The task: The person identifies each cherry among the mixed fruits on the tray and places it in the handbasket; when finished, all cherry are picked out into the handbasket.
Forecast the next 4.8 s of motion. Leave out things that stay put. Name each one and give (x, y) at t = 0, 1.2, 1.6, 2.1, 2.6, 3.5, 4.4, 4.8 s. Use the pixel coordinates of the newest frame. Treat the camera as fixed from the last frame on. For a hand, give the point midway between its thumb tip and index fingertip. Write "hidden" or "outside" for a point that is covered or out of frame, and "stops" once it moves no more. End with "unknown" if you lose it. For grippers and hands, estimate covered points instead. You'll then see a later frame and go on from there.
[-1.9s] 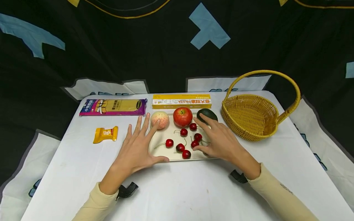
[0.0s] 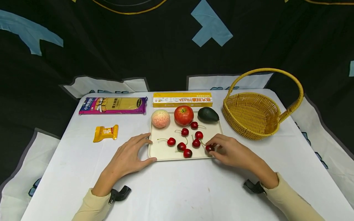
red cherry: (210, 148) (239, 119) (241, 114) (238, 111) stops
right hand: (204, 150) (234, 120) (236, 114) (233, 112) (232, 113) (232, 110) (208, 126) (200, 133)

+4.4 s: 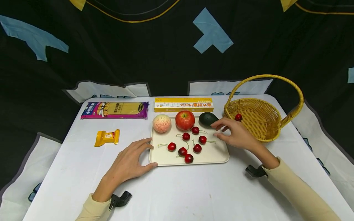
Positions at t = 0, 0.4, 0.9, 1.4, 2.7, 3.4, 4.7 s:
red cherry: (202, 140) (202, 140) (203, 140) (204, 139) (236, 115) (244, 113) hidden
right hand: (209, 131) (201, 138) (197, 141) (199, 140) (230, 116) (238, 113) (237, 112)

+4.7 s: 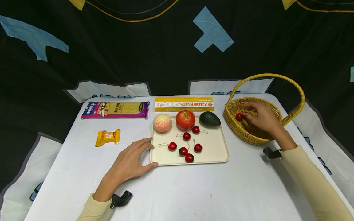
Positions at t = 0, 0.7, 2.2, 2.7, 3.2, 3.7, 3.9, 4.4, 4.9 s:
red cherry: (198, 148) (198, 148) (200, 149) (210, 139) (227, 125) (242, 119) (244, 119) (243, 121) (243, 122)
right hand: (238, 111) (216, 124) (195, 151) (206, 141) (222, 126) (235, 120) (238, 119) (238, 121) (238, 122)

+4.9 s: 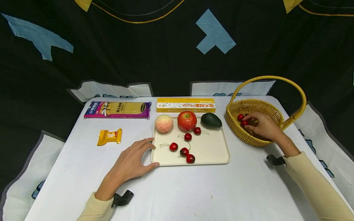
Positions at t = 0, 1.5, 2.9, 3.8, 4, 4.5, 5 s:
red cherry: (197, 131) (197, 131) (197, 133) (205, 136) (210, 134) (230, 124) (245, 120)
right hand: (240, 124) (212, 124) (194, 136) (200, 139) (205, 136) (224, 125) (239, 121)

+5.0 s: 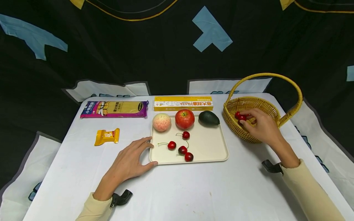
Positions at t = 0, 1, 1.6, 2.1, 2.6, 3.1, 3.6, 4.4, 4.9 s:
red cherry: (189, 157) (189, 157) (189, 157) (189, 157) (189, 157) (189, 157) (187, 157) (194, 151) (209, 137)
right hand: (237, 118) (241, 122) (241, 116) (230, 116) (206, 130) (190, 147) (183, 157) (188, 153) (202, 139)

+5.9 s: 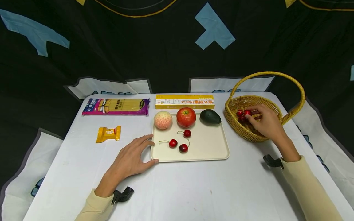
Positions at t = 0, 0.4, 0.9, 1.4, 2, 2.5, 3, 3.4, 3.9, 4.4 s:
right hand: (242, 113) (246, 113) (246, 114) (245, 113) (228, 112) (208, 121) (191, 133) (184, 136) stops

